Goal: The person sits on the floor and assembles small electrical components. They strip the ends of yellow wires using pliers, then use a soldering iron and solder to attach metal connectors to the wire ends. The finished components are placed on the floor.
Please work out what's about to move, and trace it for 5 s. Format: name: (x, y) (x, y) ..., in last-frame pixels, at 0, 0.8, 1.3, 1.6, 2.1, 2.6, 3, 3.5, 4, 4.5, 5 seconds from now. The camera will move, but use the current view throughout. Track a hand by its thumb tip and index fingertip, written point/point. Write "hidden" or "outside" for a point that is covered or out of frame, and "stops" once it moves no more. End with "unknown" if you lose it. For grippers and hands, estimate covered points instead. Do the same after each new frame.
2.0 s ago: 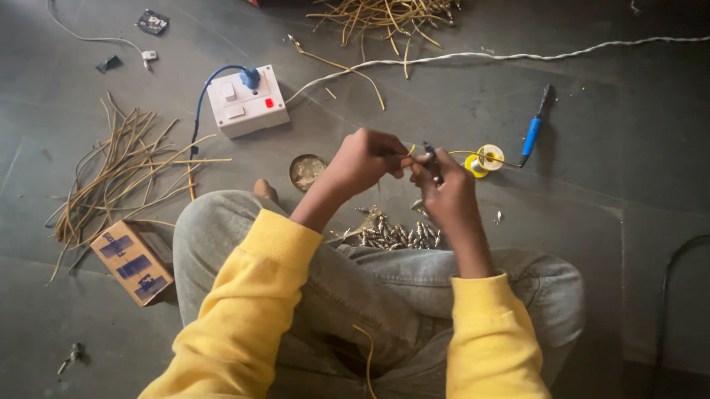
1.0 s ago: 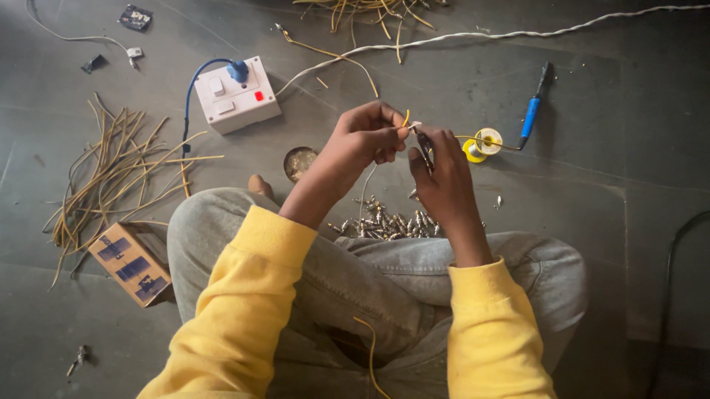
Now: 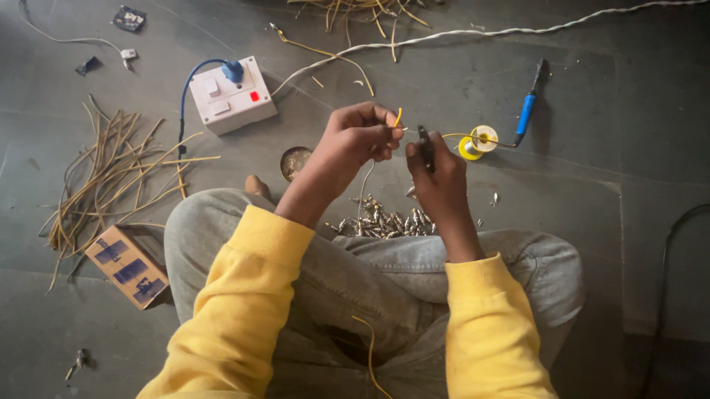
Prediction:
yellow wire piece: (396, 121) (402, 127) (393, 128) (411, 123) (423, 140) (417, 132) (415, 134) (400, 147) (377, 117) (300, 71) (355, 96)
red-handled wire stripper pliers: (426, 149) (420, 155) (445, 140) (441, 144) (470, 139) (434, 152) (432, 154) (422, 157) (398, 162) (377, 189) (377, 189)
round metal flux tin: (297, 164) (297, 164) (297, 164) (297, 164) (297, 164) (297, 164) (297, 164) (297, 164) (297, 164) (297, 164) (357, 129)
left hand: (393, 132)/(393, 127) (404, 135)/(398, 134) (414, 134)/(377, 133) (404, 134)/(404, 124) (411, 143)/(416, 138) (408, 136)/(415, 131) (408, 138)/(412, 133) (423, 157)/(394, 148) (398, 133)/(379, 131) (288, 95)/(294, 72) (354, 106)/(350, 109)
right hand: (409, 149)/(418, 150) (406, 153)/(414, 151) (428, 143)/(438, 150) (422, 145)/(432, 151) (431, 138)/(430, 139) (418, 148)/(425, 147) (414, 148)/(428, 152) (414, 157)/(417, 143) (386, 161)/(400, 153) (318, 190)/(335, 140) (365, 160)/(408, 101)

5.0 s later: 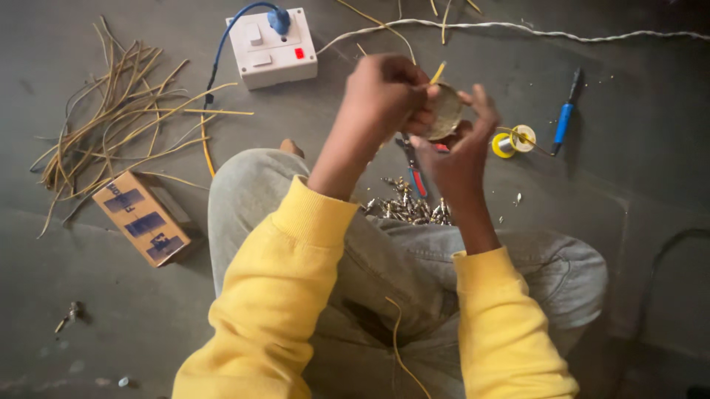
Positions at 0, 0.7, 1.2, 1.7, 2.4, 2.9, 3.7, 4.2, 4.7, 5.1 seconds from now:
yellow wire piece: (436, 75) (453, 114) (459, 116) (453, 109) (448, 108) (452, 107) (455, 101) (455, 100) (430, 81) (309, 105)
round metal flux tin: (440, 112) (452, 121) (456, 125) (456, 124) (447, 130) (445, 131) (446, 128) (452, 122) (408, 157) (369, 171)
left hand: (432, 85)/(426, 88) (440, 115)/(439, 109) (447, 127)/(442, 114) (441, 111)/(440, 112) (436, 109)/(433, 110) (443, 115)/(434, 113) (445, 114)/(440, 107) (446, 113)/(441, 106) (419, 96)/(424, 78) (311, 17)/(314, 5)
right hand: (413, 143)/(477, 92) (423, 151)/(483, 111) (426, 153)/(490, 114) (426, 151)/(491, 112) (425, 156)/(483, 111) (432, 154)/(483, 110) (430, 153)/(494, 108) (433, 150)/(503, 109) (399, 173)/(440, 126) (378, 176)/(393, 150)

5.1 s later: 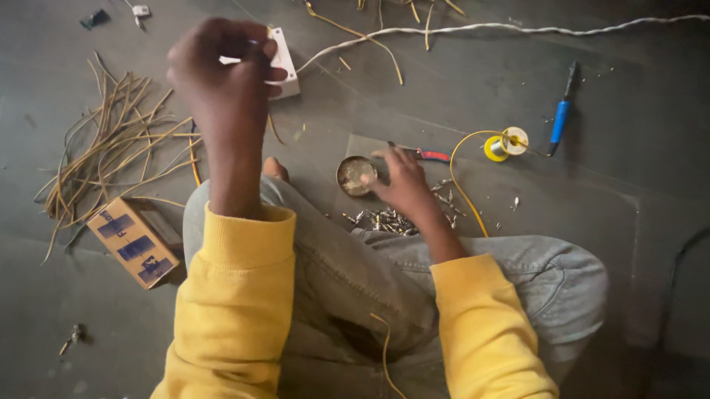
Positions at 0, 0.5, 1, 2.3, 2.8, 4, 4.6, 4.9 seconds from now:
yellow wire piece: (273, 124) (313, 126) (339, 128) (372, 118) (373, 119) (326, 140) stops
yellow solder spool: (506, 144) (506, 144) (506, 144) (506, 144) (506, 144) (506, 144) (474, 67) (457, 64)
blue soldering iron: (560, 117) (560, 117) (560, 117) (560, 117) (560, 117) hidden (637, 93) (546, 84)
small metal connector: hidden (405, 179) (415, 144) (428, 91) (420, 94) (432, 111) stops
left hand: (262, 42)/(262, 32) (366, 95)/(365, 92) (399, 97)/(392, 94) (400, 88)/(400, 84) (400, 90)/(401, 88) (419, 102)/(426, 79) (491, 101)/(459, 62) (480, 101)/(439, 64)
right hand: (363, 181)/(376, 154) (402, 187)/(402, 177) (423, 143)/(419, 132) (433, 101)/(436, 94) (427, 101)/(431, 85) unknown

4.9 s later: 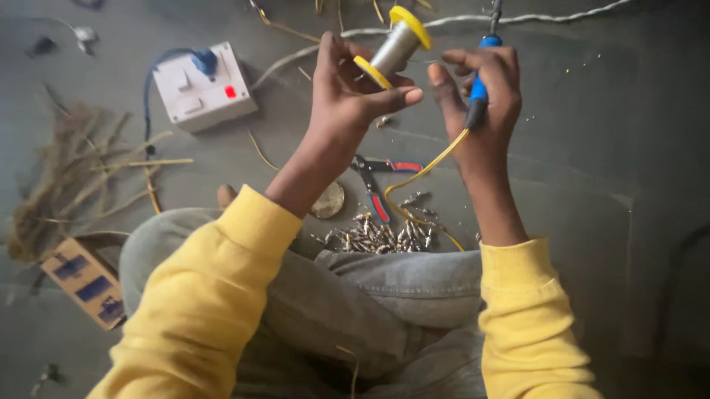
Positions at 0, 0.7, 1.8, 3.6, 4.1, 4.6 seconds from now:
yellow solder spool: (394, 49) (406, 54) (363, 40) hidden hidden hidden
blue soldering iron: (486, 67) (476, 69) (549, 56) (582, 111) (597, 126) (594, 119)
left hand: (414, 90)/(369, 49) (418, 95)/(378, 59) (342, 28)/(357, 45) (366, 87)/(367, 91) unknown
right hand: (434, 67)/(452, 62) (444, 73)/(449, 79) (513, 51)/(526, 64) (620, 89)/(613, 101) (622, 95)/(620, 111) (641, 97)/(629, 108)

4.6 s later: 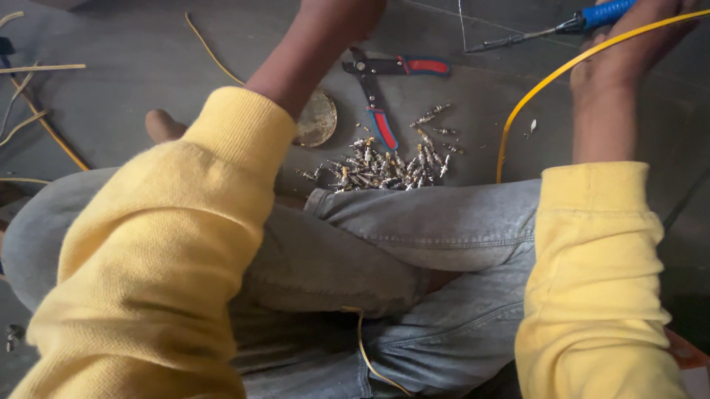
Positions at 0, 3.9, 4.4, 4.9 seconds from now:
blue soldering iron: (605, 14) outside outside outside

